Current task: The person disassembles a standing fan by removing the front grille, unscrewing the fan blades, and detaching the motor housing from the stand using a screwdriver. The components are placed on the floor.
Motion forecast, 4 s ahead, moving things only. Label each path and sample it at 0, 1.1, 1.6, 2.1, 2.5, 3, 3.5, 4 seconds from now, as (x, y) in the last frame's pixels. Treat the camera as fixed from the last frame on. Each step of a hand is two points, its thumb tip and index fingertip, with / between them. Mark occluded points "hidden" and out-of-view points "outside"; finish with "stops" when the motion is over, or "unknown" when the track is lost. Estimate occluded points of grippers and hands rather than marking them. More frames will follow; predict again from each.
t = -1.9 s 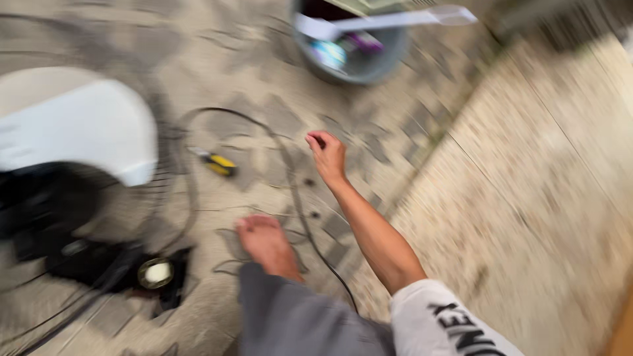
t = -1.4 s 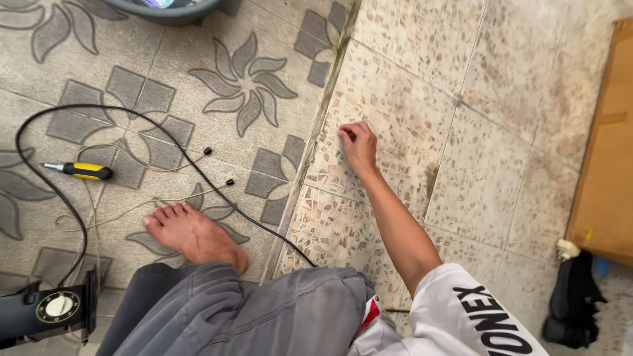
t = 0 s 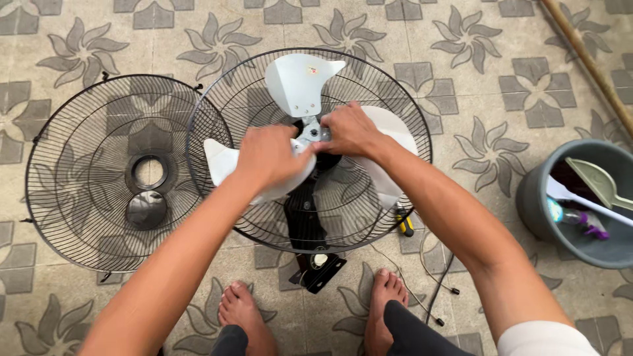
silver three-blade fan propeller: (314, 132) (343, 74) (471, 129) (449, 152) (440, 169) stops
black wire rear grille with perforated hub plate: (310, 146) (310, 146) (296, 149) (294, 147) (297, 150) (306, 87) (323, 138) (326, 119)
black fan motor with mounting arm: (307, 193) (307, 193) (307, 193) (307, 193) (291, 183) (290, 115) (320, 158) (325, 157)
left hand: (315, 156)/(290, 148) (116, 95)/(125, 88) (195, 160)/(211, 165) (185, 156)/(208, 165) (184, 154)/(207, 163) (161, 126)/(180, 122) (214, 219)/(230, 216) (176, 150)/(190, 153)
right hand: (320, 146)/(328, 134) (340, 85)/(354, 79) (462, 132)/(472, 141) (448, 149)/(461, 154) (398, 127)/(391, 131) (448, 54)/(440, 54) (452, 60)/(443, 57) (465, 76)/(460, 81)

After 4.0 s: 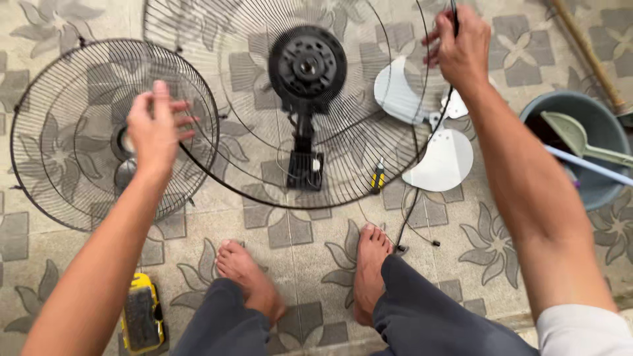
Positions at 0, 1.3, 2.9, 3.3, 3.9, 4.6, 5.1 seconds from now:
black wire rear grille with perforated hub plate: (309, 65) (317, 102) hidden (378, 143) (380, 160) (379, 155) (358, 131)
black fan motor with mounting arm: (307, 97) (297, 109) hidden (318, 117) (321, 119) (324, 112) (298, 82)
left hand: (158, 84)/(173, 94) (164, 81)/(173, 77) unknown
right hand: (441, 17)/(437, 22) (471, 46)/(465, 57) unknown

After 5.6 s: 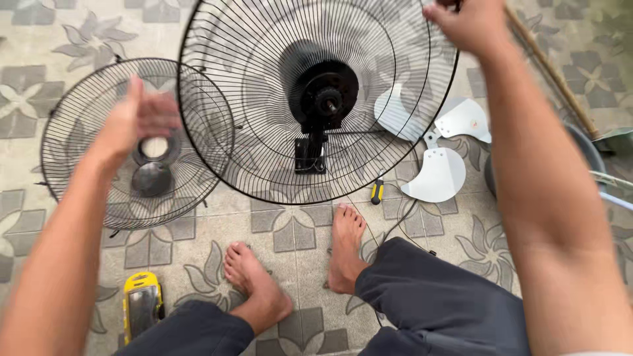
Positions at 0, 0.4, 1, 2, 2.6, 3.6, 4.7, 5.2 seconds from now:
black wire rear grille with perforated hub plate: (325, 118) (316, 103) (317, 90) (326, 92) (321, 93) (329, 89) (314, 86) (317, 79)
black fan motor with mounting arm: (312, 118) (312, 116) (309, 106) (307, 100) (301, 100) (309, 99) (297, 93) (299, 90)
left hand: (146, 86)/(175, 100) (186, 77)/(177, 64) (193, 53)/(188, 47) (216, 76)/(207, 78) (224, 89)/(220, 80) (218, 89)/(220, 81) (273, 165)/(244, 89) (256, 166)/(231, 95)

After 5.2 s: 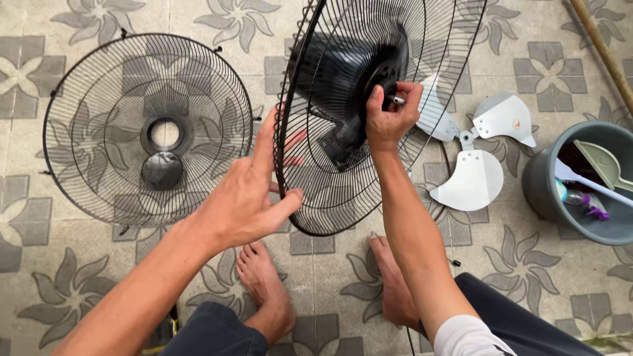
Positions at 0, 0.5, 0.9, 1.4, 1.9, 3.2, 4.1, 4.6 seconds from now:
black wire rear grille with perforated hub plate: (381, 87) (380, 86) (375, 86) (373, 85) (370, 88) (361, 80) (363, 84) (361, 87)
black plastic ring nut: (390, 97) (384, 96) (381, 91) (378, 86) (372, 92) (360, 93) stops
left hand: (295, 192)/(269, 103) (258, 176)/(251, 87) (251, 150)/(244, 72) (244, 125)/(246, 40) (220, 113)/(237, 31) (220, 64)/(214, 45) stops
right hand: (377, 85)/(394, 88) (369, 90)/(394, 85) (366, 88)/(392, 78) (360, 82)/(388, 71) (355, 99)/(377, 73) (341, 105)/(369, 69) (354, 114)/(350, 84) (352, 105)/(372, 69)

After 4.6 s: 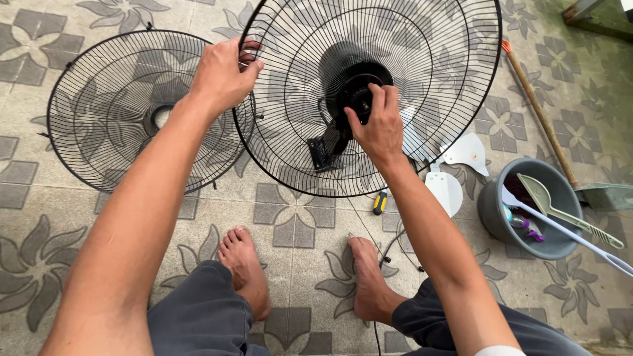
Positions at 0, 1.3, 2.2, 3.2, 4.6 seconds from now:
right hand: (352, 111)/(371, 83) (359, 114)/(356, 89) (346, 112)/(370, 81) (350, 106)/(373, 81) (362, 111)/(351, 89)

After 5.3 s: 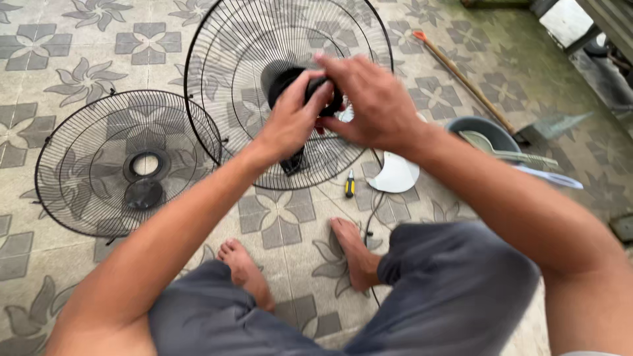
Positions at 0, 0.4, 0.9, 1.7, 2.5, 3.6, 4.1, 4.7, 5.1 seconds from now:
black wire rear grille with perforated hub plate: (295, 91) (295, 91) (292, 108) (299, 113) (103, 99) (129, 160) (148, 155) stops
black fan motor with mounting arm: (287, 99) (287, 99) (287, 99) (287, 99) (287, 99) (287, 99) (287, 99) (249, 64) (257, 55)
black plastic ring nut: (322, 97) (215, 97) (180, 222) (231, 235) stops
round glossy dark cap: (144, 195) (144, 195) (144, 195) (144, 195) (144, 195) (192, 228) (212, 209) stops
left hand: (326, 87)/(330, 81) (220, 97)/(217, 86) (179, 218)/(171, 211) (229, 223)/(233, 214) (103, 232)/(116, 217) (201, 260)/(196, 254) (245, 262)/(237, 243) (246, 313)/(245, 300) (238, 271)/(237, 261)
right hand: (321, 125)/(319, 58) (414, 89)/(427, 61) (376, 140)/(377, 134) (388, 154)/(381, 146) (282, 99)/(271, 102) (212, 162)/(208, 165) (285, 104)/(295, 102) (283, 99)/(286, 104) (296, 104)/(300, 108)

